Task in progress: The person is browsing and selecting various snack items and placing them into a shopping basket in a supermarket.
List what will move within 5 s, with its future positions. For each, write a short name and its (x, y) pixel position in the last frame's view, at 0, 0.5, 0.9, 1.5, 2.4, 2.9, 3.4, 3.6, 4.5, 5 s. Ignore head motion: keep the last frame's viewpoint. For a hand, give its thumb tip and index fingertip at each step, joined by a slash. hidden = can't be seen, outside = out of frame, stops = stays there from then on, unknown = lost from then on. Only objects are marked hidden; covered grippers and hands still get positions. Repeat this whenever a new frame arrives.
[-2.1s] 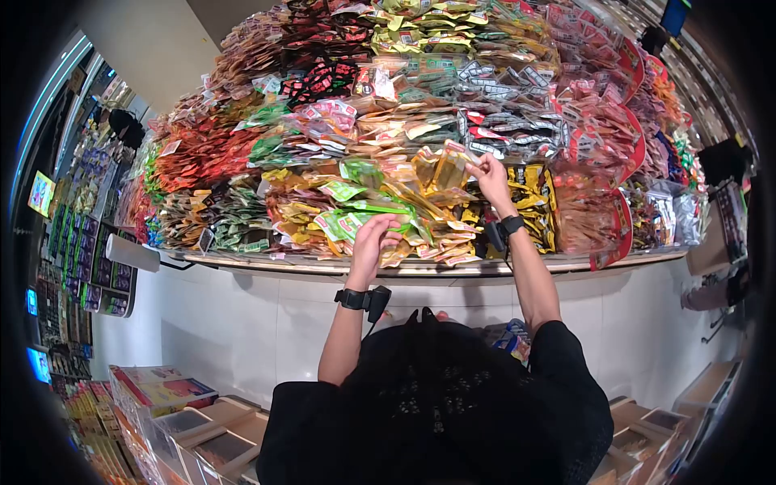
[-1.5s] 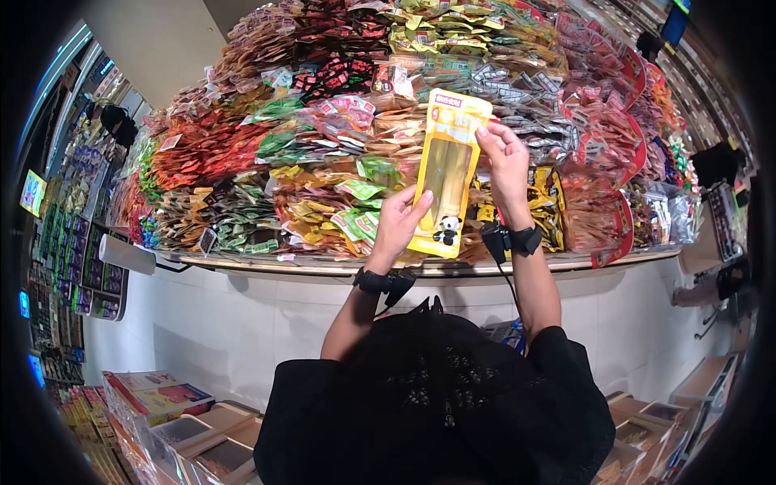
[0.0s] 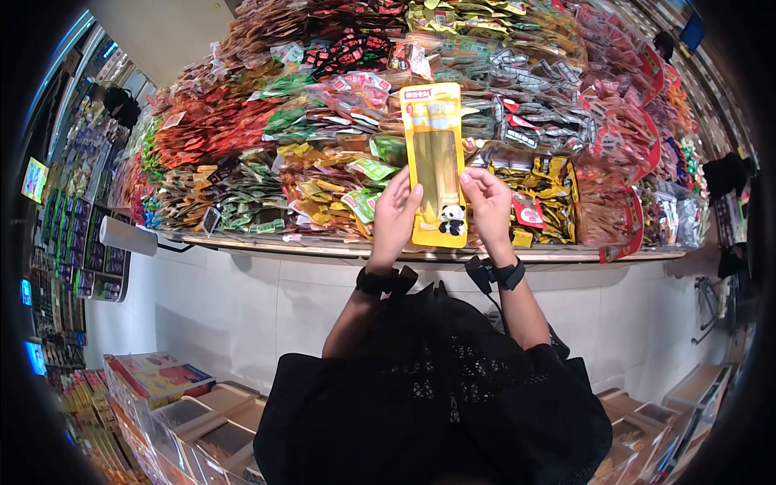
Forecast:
yellow panda snack packet: (435, 165) (407, 164) (424, 170) (444, 208) (517, 334) (518, 350) (506, 339) stops
left hand: (418, 181)/(414, 163) (397, 173)/(413, 162) (400, 183)/(416, 172) (455, 231)/(468, 221) (535, 328)/(539, 318) (537, 340)/(536, 337) (518, 338)/(517, 338) (534, 347)/(534, 348) (520, 382)/(523, 379) (456, 368)/(462, 363)
right hand: (463, 174)/(458, 169) (442, 194)/(445, 175) (452, 191)/(453, 178) (501, 240)/(501, 228) (564, 377)/(565, 367) (565, 357)/(562, 357) (539, 351)/(538, 352) (546, 362)/(544, 363) (551, 387)/(545, 389) (526, 363)/(522, 361)

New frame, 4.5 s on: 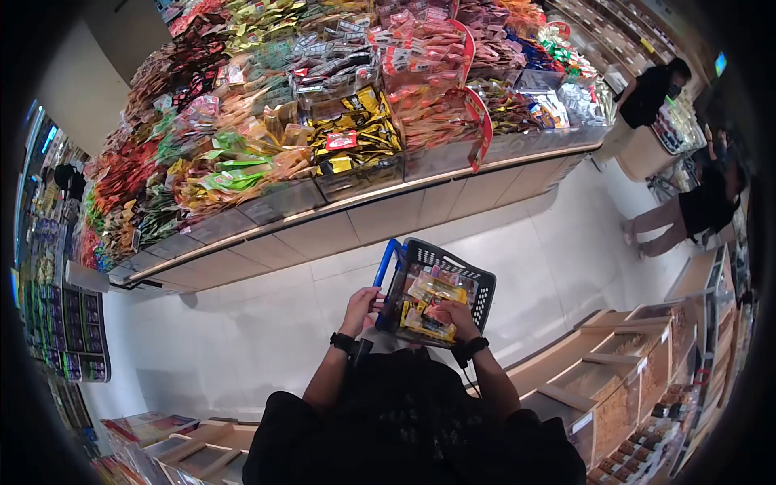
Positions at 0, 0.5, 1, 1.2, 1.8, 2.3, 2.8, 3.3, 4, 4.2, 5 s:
green and white snack packet: hidden hidden hidden hidden hidden hidden hidden (149, 139) (149, 131) (143, 115) (189, 109)
left hand: (372, 290)/(380, 289) (282, 277)/(292, 275) (235, 238)/(245, 236) (227, 200)/(238, 198) (222, 145)/(230, 143) (196, 143)/(204, 142) (181, 135)/(185, 132) (155, 137)/(155, 135) (143, 132)/(145, 130) (138, 130)/(138, 127) (183, 125)/(186, 119)
right hand: (443, 301)/(437, 305) (378, 270)/(374, 271) (315, 219)/(314, 219) (303, 173)/(303, 174) (275, 110)/(275, 111) (240, 116)/(239, 116) (234, 117)/(234, 118) (241, 117)/(241, 120) (238, 121)/(237, 126) (231, 121)/(230, 123) (193, 111)/(196, 110)

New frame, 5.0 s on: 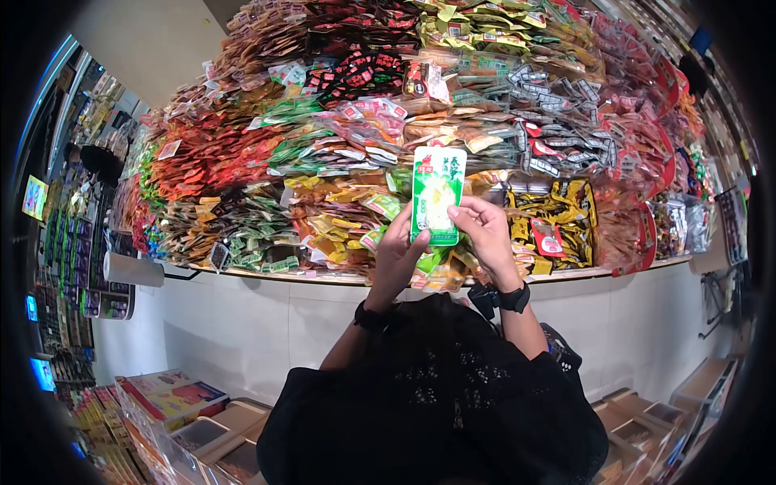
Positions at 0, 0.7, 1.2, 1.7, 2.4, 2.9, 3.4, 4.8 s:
green and white snack packet: (438, 195) (438, 201) (438, 203) (416, 203) (426, 213) (458, 265) (521, 344) (515, 357)
left hand: (428, 229)/(413, 197) (428, 236)/(416, 201) (429, 236)/(416, 205) (410, 225)/(420, 209) (408, 224)/(418, 211) (466, 241)/(470, 241) (553, 356)/(555, 348) (535, 393)/(536, 392)
right hand: (452, 209)/(447, 199) (451, 216)/(448, 211) (449, 219)/(448, 216) (441, 235)/(441, 221) (445, 229)/(443, 224) (485, 274)/(485, 268) (568, 372)/(567, 365) (544, 381)/(543, 377)

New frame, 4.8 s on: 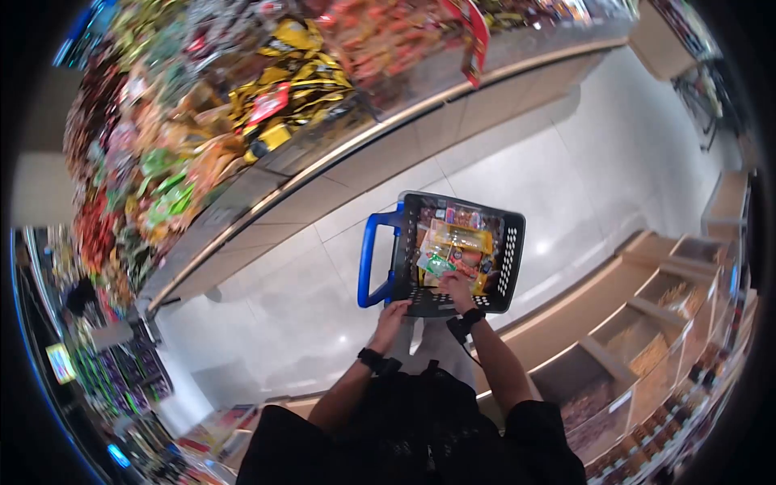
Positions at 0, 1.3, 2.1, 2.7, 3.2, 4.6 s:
black shopping basket with blue handle: (456, 255) (430, 238) (514, 252) (502, 306) (478, 336) (337, 398)
left hand: (401, 302)/(409, 299) (387, 203)/(393, 195) (495, 183)/(499, 184) (563, 246)/(564, 249) (563, 322)/(563, 324) (367, 425)/(369, 423)
right hand: (443, 277)/(440, 271) (376, 249)/(373, 247) (479, 196)/(470, 203) (551, 239)/(539, 237) (560, 305)/(553, 301) (352, 419)/(347, 413)

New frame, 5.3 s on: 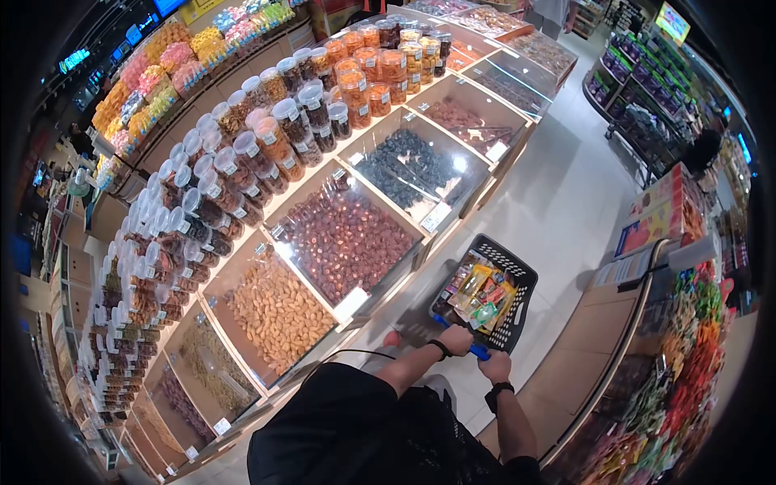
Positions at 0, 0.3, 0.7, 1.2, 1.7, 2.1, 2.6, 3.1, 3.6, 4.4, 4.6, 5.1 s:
black shopping basket with blue handle: (484, 297) (501, 283) (515, 274) (509, 265) stops
clear jar of dark dried fruit: (314, 105) (314, 105) (314, 105) (314, 105) (320, 114) (336, 108) (429, 181) (440, 181) (479, 196) (520, 238) (496, 247) (513, 233)
left hand: (463, 346)/(460, 344) (487, 315)/(485, 313) (493, 277)/(491, 273) (330, 118)/(320, 107) (320, 112)/(309, 97) (336, 98)/(320, 79) (416, 152)/(407, 140) (422, 164)/(411, 143) (467, 178)/(465, 167) (520, 234)/(511, 240) (495, 245)/(481, 249) (505, 223)/(503, 230)
right hand: (482, 356)/(485, 354) (504, 326)/(508, 325) (517, 315)/(522, 310) (496, 284)/(500, 276) (517, 300)/(518, 298) (504, 269)/(504, 269) (455, 171)/(431, 168) (465, 173)/(436, 173) (498, 193)/(483, 190) (526, 236)/(521, 245) (502, 243)/(497, 253) (514, 249)/(511, 253)

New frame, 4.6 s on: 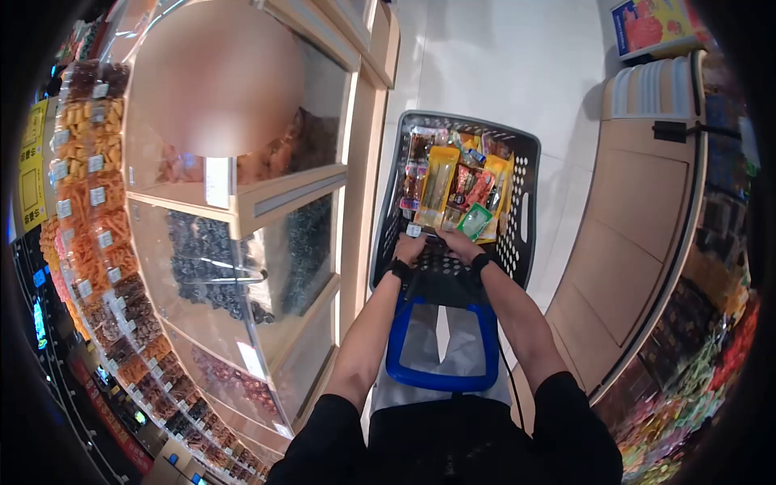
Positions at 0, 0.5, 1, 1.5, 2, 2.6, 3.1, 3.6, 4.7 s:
clear jar of dark dried fruit: (427, 236) (414, 289) hidden hidden hidden hidden hidden hidden hidden
clear jar of brown dried fruit: (184, 413) (184, 413) (184, 413) (184, 413) (194, 423) (203, 444) (214, 447) (218, 445) (408, 383)
left hand: (426, 231)/(412, 233) (386, 286)/(397, 283) (268, 459)/(269, 448) (194, 458)/(189, 457) (187, 447)/(180, 451) outside/(186, 483) outside/(186, 477) outside/(187, 477) (313, 475)/(319, 446)
right hand: (436, 225)/(438, 232) (444, 275)/(442, 282) (364, 422)/(360, 415) (226, 470)/(227, 465) (231, 474)/(233, 470) outside/(202, 482) outside unknown

